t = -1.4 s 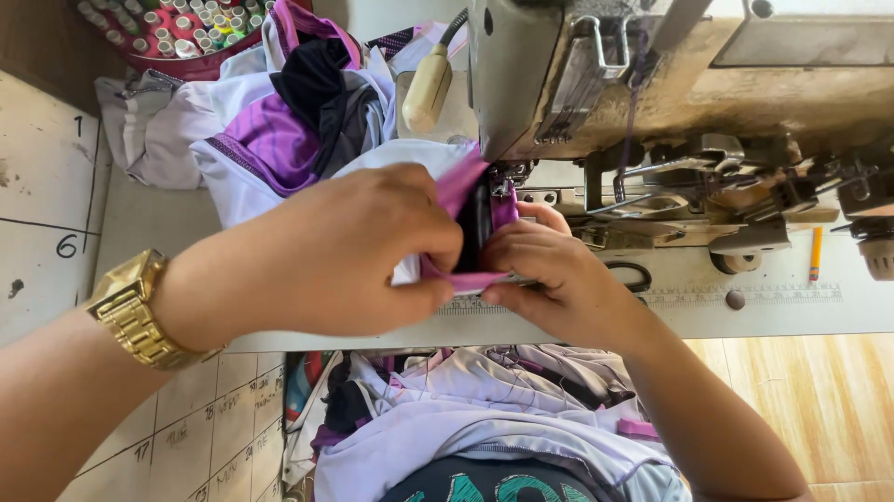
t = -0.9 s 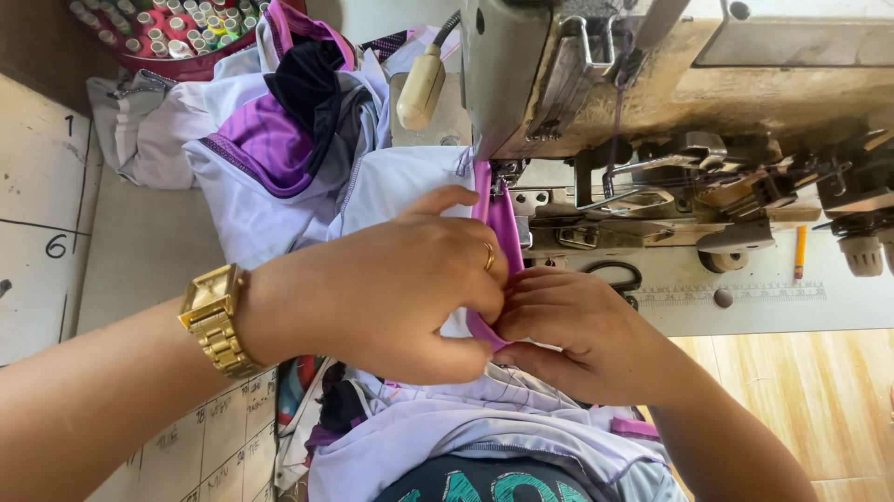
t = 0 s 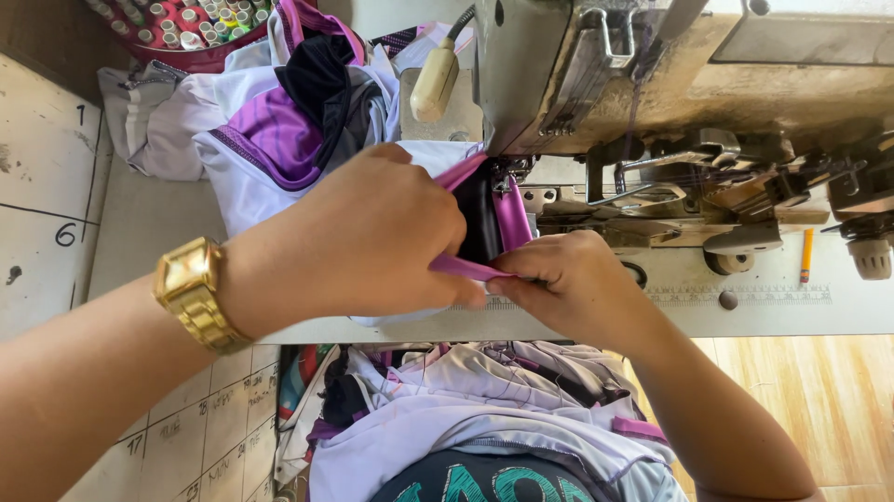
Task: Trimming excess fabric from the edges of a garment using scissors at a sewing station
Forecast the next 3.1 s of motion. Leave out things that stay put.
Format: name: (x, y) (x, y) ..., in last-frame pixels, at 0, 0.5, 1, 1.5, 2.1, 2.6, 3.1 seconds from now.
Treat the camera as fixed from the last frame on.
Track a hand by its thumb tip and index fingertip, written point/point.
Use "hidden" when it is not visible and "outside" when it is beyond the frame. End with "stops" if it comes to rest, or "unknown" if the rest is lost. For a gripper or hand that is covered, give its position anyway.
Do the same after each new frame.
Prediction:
white and black garment with pink trim: (461, 223) (465, 233) (463, 209) (453, 184) (462, 206) (465, 217) (464, 226)
left hand: (484, 302)/(404, 267) (466, 190)/(447, 216) (454, 170)/(443, 179) (440, 117)/(451, 130) (474, 264)/(371, 267) (462, 300)/(398, 272) (461, 222)/(445, 231)
right hand: (489, 287)/(500, 291) (518, 317)/(509, 318) (512, 279)/(504, 283) (503, 233)/(505, 235) (479, 278)/(484, 276) (478, 274)/(482, 276) (506, 317)/(506, 315)

